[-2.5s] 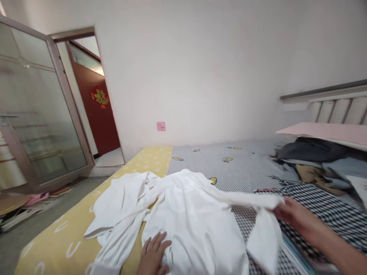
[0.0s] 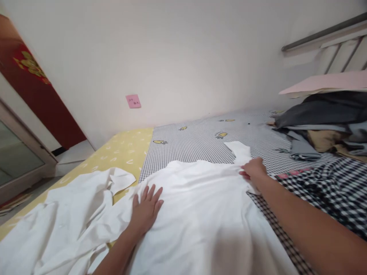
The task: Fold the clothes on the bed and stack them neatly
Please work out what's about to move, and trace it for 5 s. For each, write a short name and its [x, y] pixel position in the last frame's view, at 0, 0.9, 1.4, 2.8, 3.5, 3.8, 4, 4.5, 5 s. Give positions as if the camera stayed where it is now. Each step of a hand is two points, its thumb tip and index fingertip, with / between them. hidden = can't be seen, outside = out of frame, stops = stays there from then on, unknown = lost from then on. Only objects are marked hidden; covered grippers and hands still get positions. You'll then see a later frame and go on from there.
white long-sleeved shirt: [204, 225] outside [195, 274] [204, 272] [203, 262] [207, 271] [204, 267] [196, 258] [198, 236]
left hand: [160, 200]/[162, 190] [129, 244]/[138, 228] outside unknown
right hand: [240, 163]/[244, 158] [251, 205]/[242, 193] outside outside outside outside unknown

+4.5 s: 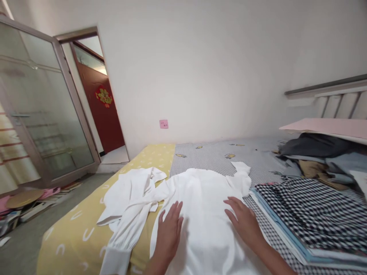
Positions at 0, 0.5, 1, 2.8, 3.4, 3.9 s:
white long-sleeved shirt: [204, 218] [206, 217] [209, 214] [211, 231] [204, 223] [204, 214]
left hand: [177, 223]/[181, 211] [182, 199]/[186, 193] [174, 190]/[171, 185] outside unknown
right hand: [230, 212]/[225, 207] [231, 222]/[226, 209] [233, 224]/[227, 210] unknown

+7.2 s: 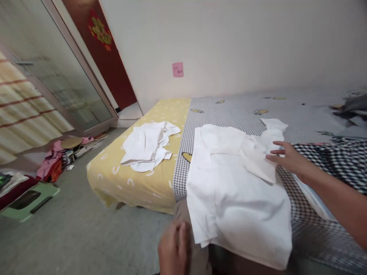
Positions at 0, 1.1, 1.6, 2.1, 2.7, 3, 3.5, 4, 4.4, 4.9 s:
white long-sleeved shirt: [232, 180] [221, 175] [225, 168] [230, 166] [231, 166] [231, 166] [229, 162] [228, 162] [229, 159] [231, 164]
right hand: [268, 149]/[275, 142] [252, 199]/[241, 190] [267, 177]/[261, 175] [341, 143]/[334, 139] [227, 123]/[218, 128] [226, 129]/[220, 132] [333, 113]/[326, 118] [319, 134]/[323, 137] [330, 103]/[336, 111] [299, 114]/[311, 113]

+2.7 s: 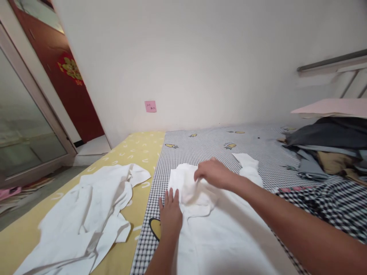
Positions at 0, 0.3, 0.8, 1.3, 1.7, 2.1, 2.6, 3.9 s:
white long-sleeved shirt: [221, 229] [221, 229] [217, 222] [216, 219] [216, 218] [221, 228] [219, 225] [216, 218]
right hand: [205, 173]/[196, 180] [205, 180]/[199, 184] [305, 161]/[302, 167] [301, 182]/[304, 184] [305, 157]/[312, 164] [281, 167]/[291, 166] [199, 182]/[199, 176] [243, 154]/[244, 152]

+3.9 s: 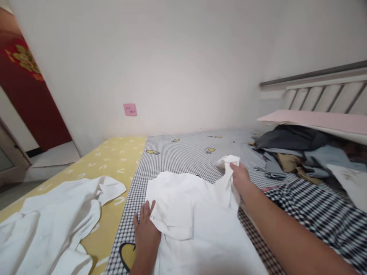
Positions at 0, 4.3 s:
white long-sleeved shirt: [198, 229] [180, 249]
left hand: [153, 217]/[154, 201] [99, 234]/[107, 217]
right hand: [221, 161]/[222, 159] [200, 181]/[205, 169]

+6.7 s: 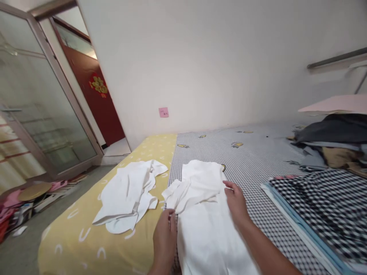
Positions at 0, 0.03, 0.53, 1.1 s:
white long-sleeved shirt: [205, 218] [204, 215] [204, 208] [203, 207]
left hand: [173, 212]/[175, 213] [173, 206]/[174, 205] [164, 181]/[164, 183] [135, 195]/[136, 202]
right hand: [226, 187]/[222, 182] [224, 184]/[220, 179] [213, 186]/[210, 180] [212, 185]/[210, 180]

